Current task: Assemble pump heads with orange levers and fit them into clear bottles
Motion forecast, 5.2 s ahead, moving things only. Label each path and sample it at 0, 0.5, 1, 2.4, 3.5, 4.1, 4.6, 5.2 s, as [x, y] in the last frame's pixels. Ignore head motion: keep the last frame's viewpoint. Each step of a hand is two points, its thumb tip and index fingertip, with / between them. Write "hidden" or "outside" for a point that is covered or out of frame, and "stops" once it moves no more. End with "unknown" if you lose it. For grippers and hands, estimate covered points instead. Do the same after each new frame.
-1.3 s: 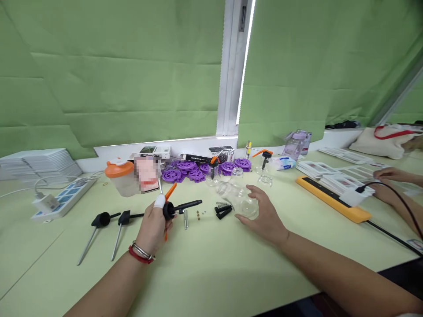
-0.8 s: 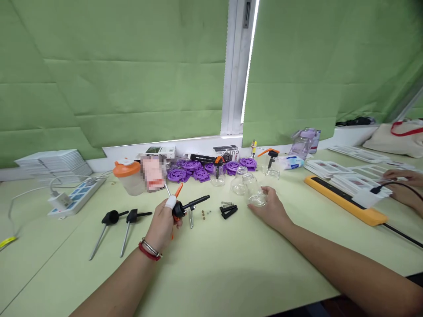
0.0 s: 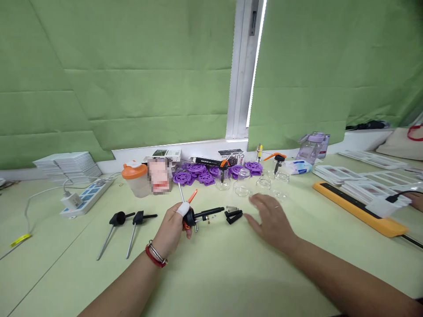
black pump head with metal spout: [190, 217] [214, 206] [208, 231] stops
orange lever: [186, 225] [207, 213] [215, 254] stops
black plastic pump tube: [215, 210] [232, 206] [226, 231] [222, 229] stops
left hand: [189, 204]/[193, 215] [191, 213]/[194, 214] [214, 232]/[210, 229] [213, 235]/[211, 236] stops
right hand: [249, 215]/[248, 199] [232, 208]/[227, 213] [224, 231]/[221, 228] stops

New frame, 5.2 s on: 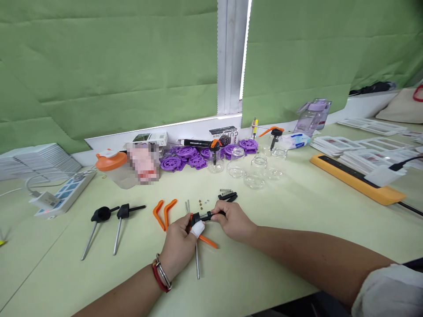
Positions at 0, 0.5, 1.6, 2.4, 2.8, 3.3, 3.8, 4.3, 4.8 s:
black pump head with metal spout: [195, 220] [196, 220] [196, 220] [195, 230] [201, 255] [194, 240] stops
orange lever: [208, 241] [209, 242] [209, 242] [210, 250] [205, 250] [197, 261] stops
black plastic pump tube: [217, 213] [217, 215] [216, 214] [227, 208] [226, 207] [230, 201] [228, 199] stops
left hand: [203, 223]/[203, 224] [204, 225]/[202, 228] [204, 224]/[201, 228] [204, 233]/[190, 235] [212, 221]/[213, 215] [223, 214]/[229, 208] [224, 208]/[224, 204] [216, 205]/[217, 200] [216, 194]/[216, 190]
right hand: [214, 216]/[213, 217] [214, 218]/[210, 214] [214, 218]/[211, 212] [227, 211]/[227, 209] [227, 213]/[227, 208] [224, 205]/[222, 206] [224, 200]/[223, 203] [228, 200]/[228, 201] [231, 213]/[228, 207]

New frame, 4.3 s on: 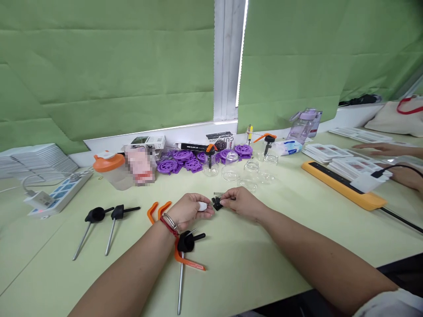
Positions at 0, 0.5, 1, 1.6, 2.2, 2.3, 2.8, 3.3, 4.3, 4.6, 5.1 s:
left hand: [209, 207]/[210, 202] [210, 197]/[210, 193] [208, 198]/[215, 194] [209, 193]/[218, 194] [210, 187]/[213, 186] [212, 189]/[216, 187] [195, 182]/[199, 181] [167, 215]/[184, 200] [181, 219]/[200, 219] [185, 209]/[202, 206] [169, 231]/[192, 217]
right hand: [221, 202]/[221, 204] [223, 215]/[221, 210] [224, 217]/[220, 206] [225, 216]/[222, 206] [226, 210]/[221, 190] [225, 211]/[220, 189] [212, 207]/[212, 187] [206, 195]/[207, 183] [209, 205]/[202, 206] [210, 203]/[203, 203] [202, 218]/[196, 207]

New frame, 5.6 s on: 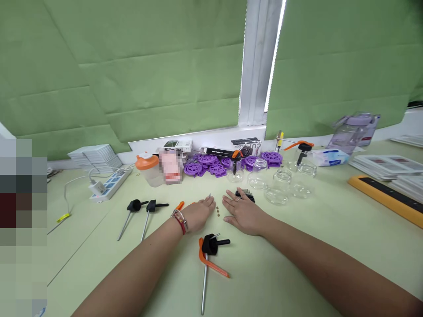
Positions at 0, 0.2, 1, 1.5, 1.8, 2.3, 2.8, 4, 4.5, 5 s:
black pump head with metal spout: [210, 245] [210, 245] [210, 245] [210, 245] [210, 245] [210, 245] [210, 231] [212, 223] [217, 229] [228, 251]
orange lever: [211, 265] [211, 265] [211, 265] [211, 265] [211, 265] [211, 265] [206, 261] [215, 215] [208, 234] [234, 245]
black pump head with metal spout: [134, 206] [134, 206] [134, 206] [139, 202] [141, 200] [149, 193] stops
black pump head with metal spout: [151, 206] [151, 206] [151, 206] [151, 206] [154, 201] [164, 194] [161, 195] stops
left hand: [201, 217]/[218, 204] [203, 215]/[218, 201] [199, 211]/[200, 195] [157, 212]/[136, 195] [156, 211]/[140, 199] [175, 207]/[169, 193] [211, 238]/[212, 223] [210, 229]/[214, 205] [214, 238]/[222, 211] [216, 256]/[236, 236]
right hand: [224, 218]/[221, 202] [224, 218]/[221, 201] [225, 219]/[220, 203] [225, 220]/[219, 202] [225, 218]/[221, 201] [225, 219]/[221, 200] [226, 232]/[227, 238] [227, 237]/[226, 240] [229, 225]/[231, 233] [222, 226]/[228, 235]

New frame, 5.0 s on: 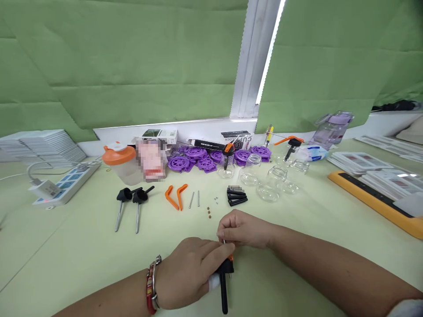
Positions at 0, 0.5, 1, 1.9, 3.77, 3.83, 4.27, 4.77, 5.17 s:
black pump head with metal spout: [225, 265] [220, 273] [196, 224] [201, 198] hidden hidden [99, 203] [92, 209] [92, 209]
orange lever: [231, 256] [209, 261] [187, 267] [190, 249] [181, 198] stops
clear bottle with orange-lever pump: [227, 161] [227, 161] [227, 161] [227, 161] [225, 162] [225, 163] [225, 161] [177, 213] [165, 207]
left hand: [211, 272]/[236, 249] [207, 282]/[232, 253] [191, 236]/[200, 207] [197, 213]/[198, 211] unknown
right hand: [217, 236]/[223, 244] [203, 196]/[204, 199] [195, 204]/[197, 208] [211, 199]/[209, 203] [222, 158]/[227, 141] [223, 158]/[226, 141] [224, 156]/[226, 140] [180, 238]/[177, 193] [212, 222]/[207, 219]

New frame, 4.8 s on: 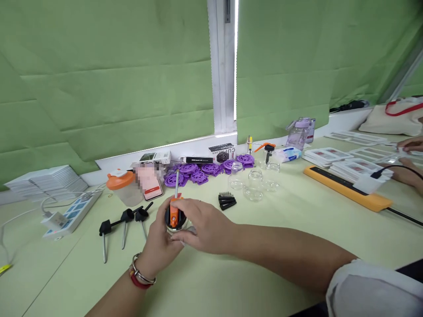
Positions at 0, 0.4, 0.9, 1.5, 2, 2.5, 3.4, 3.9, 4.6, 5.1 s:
clear bottle with orange-lever pump: [175, 220] [165, 218] [166, 219] [168, 221] [175, 243] [180, 251] [177, 246] [178, 246] [173, 238] [169, 234]
left hand: [186, 230]/[173, 196] [179, 219]/[165, 196] [180, 221]/[167, 197] [180, 227]/[170, 199] [175, 233]/[184, 217] [178, 223]/[188, 215] [176, 209]/[184, 215] [178, 209]/[185, 214] [170, 206]/[177, 211] [157, 204]/[167, 208]
right hand: [176, 233]/[171, 200] [207, 226]/[202, 224] [203, 215]/[204, 221] [200, 206]/[198, 207] [205, 188]/[209, 205] [207, 194]/[214, 208] [204, 197]/[209, 204] [205, 197]/[207, 201] [206, 199]/[204, 202] [201, 203]/[203, 206]

